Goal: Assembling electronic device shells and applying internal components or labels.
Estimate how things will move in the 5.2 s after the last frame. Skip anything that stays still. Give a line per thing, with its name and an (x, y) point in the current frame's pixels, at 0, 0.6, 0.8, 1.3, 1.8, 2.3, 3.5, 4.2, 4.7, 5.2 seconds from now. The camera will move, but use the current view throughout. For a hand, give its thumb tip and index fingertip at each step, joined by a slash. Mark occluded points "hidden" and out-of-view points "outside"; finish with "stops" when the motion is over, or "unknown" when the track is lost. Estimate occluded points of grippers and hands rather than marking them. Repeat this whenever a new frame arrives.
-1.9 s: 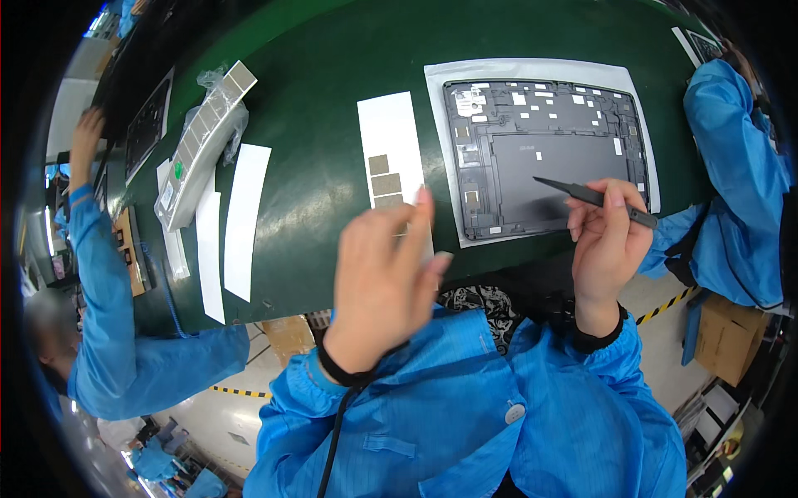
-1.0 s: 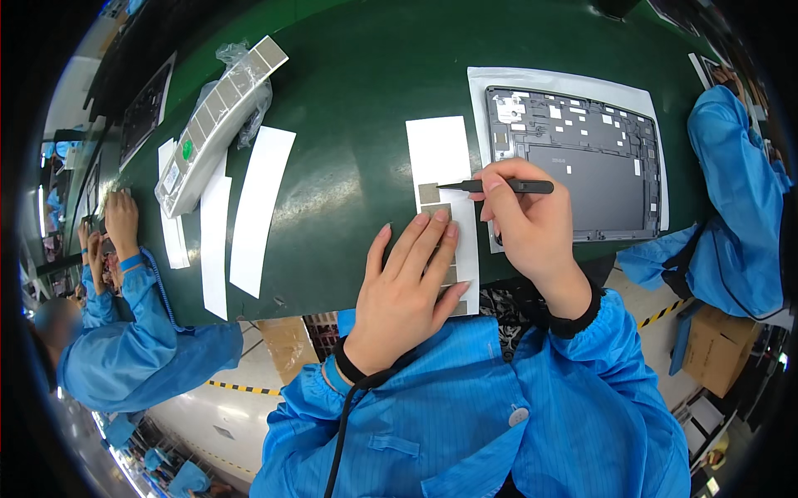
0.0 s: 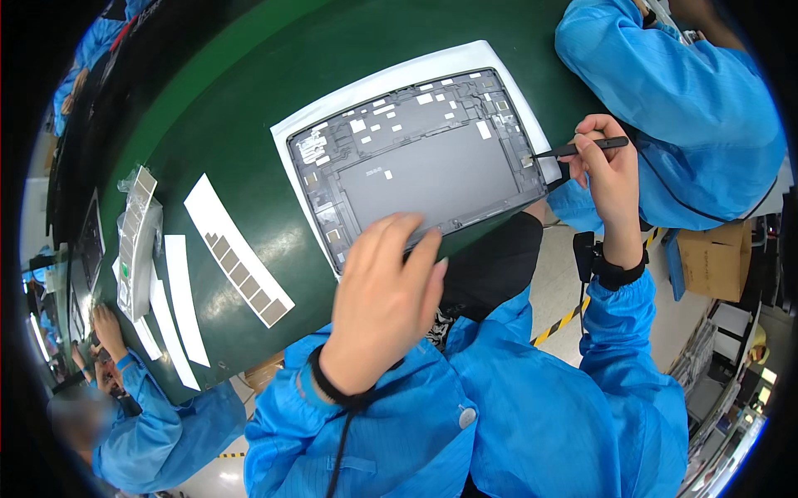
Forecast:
black tweezers: (582, 148) (578, 151) (577, 149) (579, 154) (576, 151) (575, 150) (544, 147) (540, 136) (538, 139) (538, 153)
gray tablet shell on white sleeve: (418, 164) (423, 165) (422, 164) (425, 166) (421, 164) (425, 164) (418, 174) (221, 28) (193, 55) (170, 55)
left hand: (424, 267)/(430, 230) (456, 231)/(459, 181) (454, 231)/(456, 180) (462, 237)/(463, 183) (533, 219)/(524, 167) (533, 214)/(524, 165) (310, 198)/(292, 210) (168, 58)/(177, 59) (150, 91)/(150, 88) outside
right hand: (579, 135)/(577, 129) (573, 141)/(570, 136) (571, 141)/(569, 137) (570, 145)/(569, 143) (565, 143)/(565, 140) (564, 142)/(562, 140) (533, 146)/(534, 122) (532, 145)/(529, 127) (537, 155)/(529, 130) (542, 174)/(536, 143)

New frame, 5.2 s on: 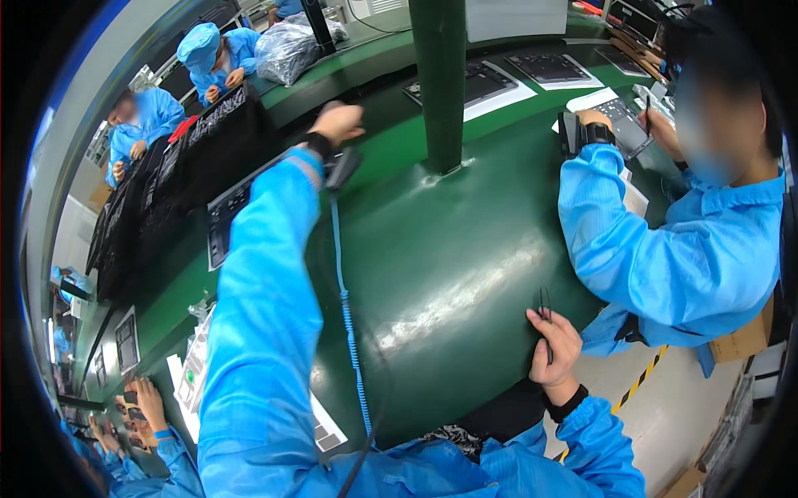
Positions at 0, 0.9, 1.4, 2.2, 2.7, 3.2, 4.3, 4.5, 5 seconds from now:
black tweezers: (546, 326) (550, 328) (550, 333) (552, 334) (552, 330) (476, 302) (536, 362) (373, 415) (356, 385)
white backing strip with gray stickers: (322, 426) (322, 426) (322, 426) (322, 426) (322, 426) (322, 426) (307, 400) (317, 412) (323, 406)
gray tablet shell on white sleeve: (471, 87) (471, 87) (471, 87) (481, 93) (392, 99) (305, 207) (419, 352) stops
left hand: (375, 117)/(371, 122) (451, 96)/(437, 101) (430, 91)/(415, 94) (432, 96)/(415, 98) (339, 115)/(339, 104) (181, 218)/(193, 209) (350, 441)/(338, 410) (356, 440)/(343, 410) (367, 438)/(352, 408)
right hand: (548, 342)/(545, 318) (544, 349)/(541, 318) (544, 353)/(542, 322) (544, 354)/(543, 324) (546, 349)/(544, 321) (475, 311)/(460, 285) (552, 364)/(522, 342) (391, 408)/(370, 396) (343, 382)/(348, 383)

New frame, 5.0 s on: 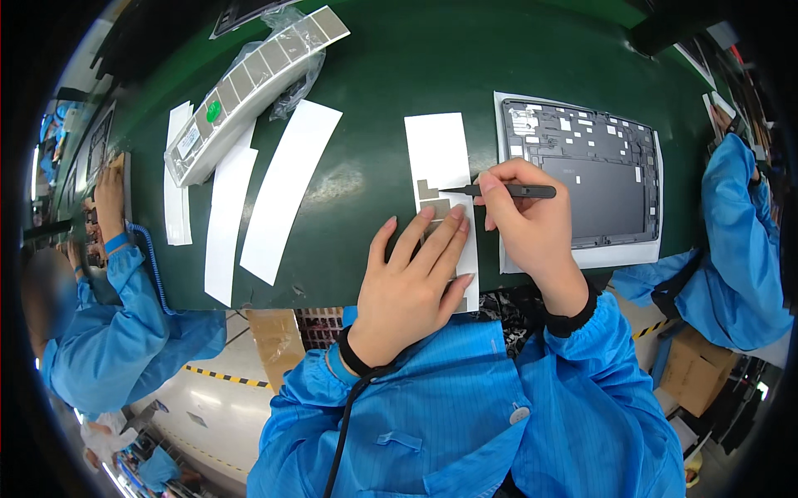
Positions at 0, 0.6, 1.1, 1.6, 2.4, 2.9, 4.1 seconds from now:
black tweezers: (499, 190) (511, 191) (575, 212) (572, 217) (609, 212) (617, 223) (493, 190)
white backing strip with gray stickers: (444, 209) (447, 207) (416, 172) (416, 172) (416, 172) (416, 172) (449, 212)
small gray sticker: (434, 193) (444, 184) (517, 211) (516, 212) hidden hidden hidden
left hand: (462, 276)/(462, 226) (465, 275)/(465, 225) (464, 244)/(468, 199) (484, 257)/(493, 211) (514, 259)/(511, 213) (502, 261)/(502, 200) (472, 272)/(474, 226)
right hand: (482, 180)/(480, 186) (498, 178)/(490, 163) (570, 198)/(557, 192) (563, 204)/(552, 200) (612, 196)/(600, 204) (627, 203)/(613, 215) (485, 179)/(479, 186)

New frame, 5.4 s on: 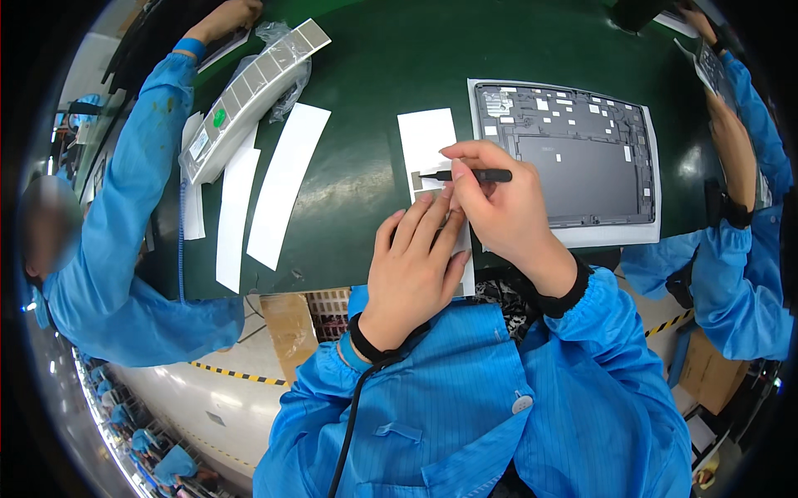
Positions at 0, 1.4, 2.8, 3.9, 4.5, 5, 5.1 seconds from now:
black tweezers: (468, 176) (542, 124) (464, 162) (679, 220) (675, 205) stops
white backing strip with gray stickers: (435, 199) (404, 160) (425, 192) (383, 153) stops
small gray sticker: (416, 177) (491, 129) hidden hidden hidden hidden hidden
small gray sticker: hidden (390, 134) (404, 173) (645, 208) (642, 197) stops
left hand: (459, 254)/(455, 211) (501, 172)/(488, 131) (445, 267)/(436, 216) (548, 236)/(565, 208) (603, 224)/(600, 212) stops
right hand: (455, 169)/(448, 160) (539, 111)/(529, 114) (456, 155)/(451, 161) (684, 212)/(683, 200) (673, 197)/(673, 192) stops

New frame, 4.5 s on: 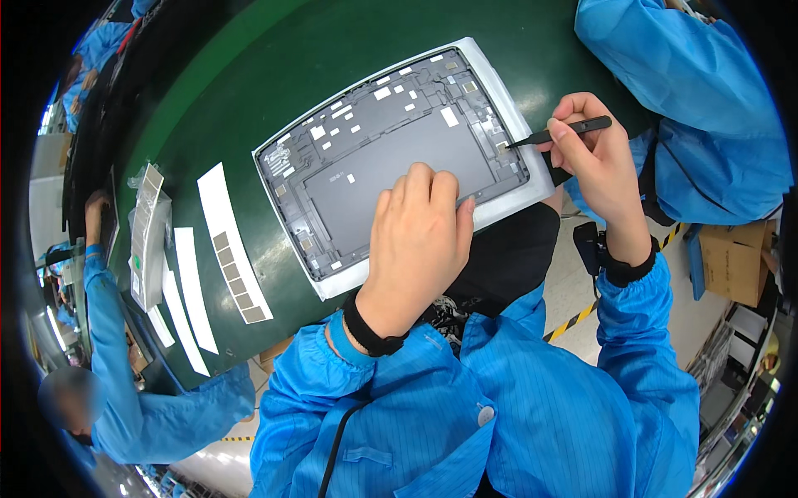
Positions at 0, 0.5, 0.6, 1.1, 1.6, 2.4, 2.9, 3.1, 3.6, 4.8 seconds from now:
black tweezers: (561, 132) (560, 132) (559, 133) (560, 133) (561, 131) (599, 127) (558, 118) (538, 108) (525, 126) (527, 130)
gray tablet shell on white sleeve: (393, 162) (392, 160) (392, 161) (393, 160) (390, 160) (395, 157) (384, 166) (393, 157) (375, 130) (168, 107)
left hand: (464, 205)/(450, 196) (464, 207)/(452, 196) (464, 208)/(451, 197) (488, 202)/(477, 171) (515, 193)/(503, 158) (528, 190)/(509, 144) (276, 212)/(271, 232) (299, 201)/(293, 219) (247, 151)/(268, 145) outside/(230, 6)
right hand: (551, 124)/(552, 118) (552, 121)/(553, 118) (549, 123)/(551, 120) (549, 125)/(551, 124) (551, 122)/(552, 127) (615, 114)/(601, 117) (537, 111)/(541, 105) (517, 123)/(524, 107) (507, 135)/(510, 124) (516, 141)/(515, 133)

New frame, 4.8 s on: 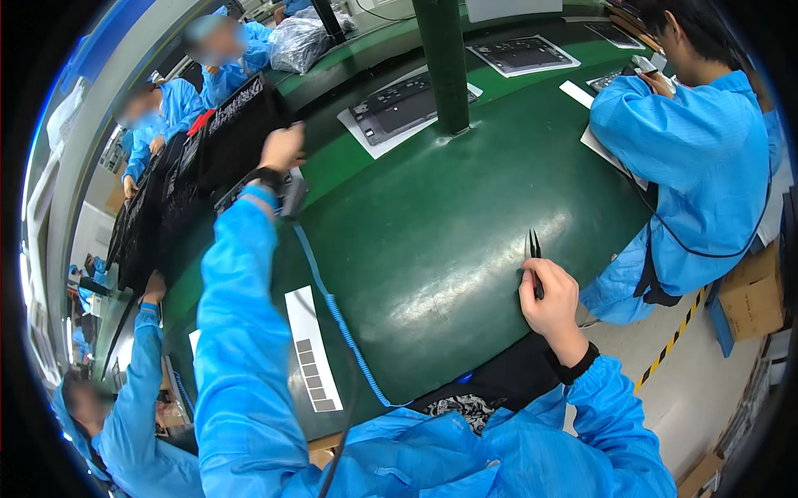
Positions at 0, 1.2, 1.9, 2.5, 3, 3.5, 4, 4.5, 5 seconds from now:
black tweezers: (536, 264) (552, 243) (588, 267) (369, 346) (379, 347) (374, 349) (374, 354) (423, 313) (419, 318)
white backing strip with gray stickers: (312, 351) (312, 351) (300, 367) (319, 375) (323, 371) (332, 369) (340, 367) (320, 356) (317, 347)
gray tablet shell on white sleeve: (405, 106) (360, 210) (429, 284) stops
small gray sticker: hidden hidden hidden hidden (351, 361) (351, 361) (346, 363) (384, 332) (384, 334)
left hand: (302, 122)/(299, 137) (262, 255)/(278, 242) (346, 392)/(330, 359) (364, 397)/(341, 363) (369, 399)/(345, 364) unknown
right hand: (529, 274)/(527, 268) (546, 244)/(537, 229) (598, 261)/(577, 240) (353, 348)/(359, 348) (361, 341)/(371, 349) (360, 342)/(367, 347) (359, 346)/(354, 333) (408, 298)/(408, 294) (404, 306)/(404, 304)

